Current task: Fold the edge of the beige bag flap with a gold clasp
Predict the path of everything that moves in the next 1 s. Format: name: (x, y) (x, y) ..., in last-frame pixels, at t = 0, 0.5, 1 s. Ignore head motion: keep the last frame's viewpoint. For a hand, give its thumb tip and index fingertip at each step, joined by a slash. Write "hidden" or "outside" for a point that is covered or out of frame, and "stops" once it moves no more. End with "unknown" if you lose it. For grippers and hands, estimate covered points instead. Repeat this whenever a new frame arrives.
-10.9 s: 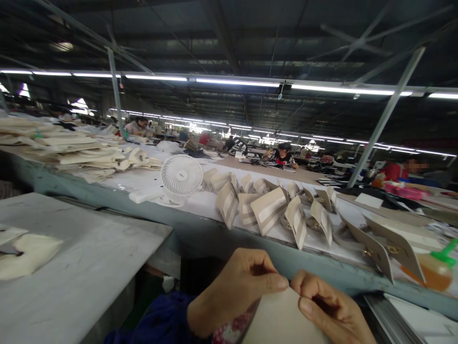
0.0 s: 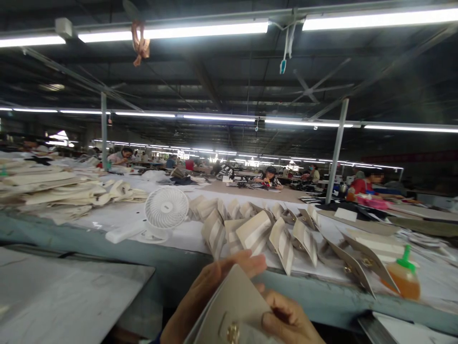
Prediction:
beige bag flap with gold hardware: (233, 313) (234, 325) (235, 322)
left hand: (219, 257)/(244, 258) (208, 263)/(210, 260) (209, 273)/(205, 264)
right hand: (264, 317)/(268, 327) (293, 310)/(299, 321) (289, 291)/(296, 307)

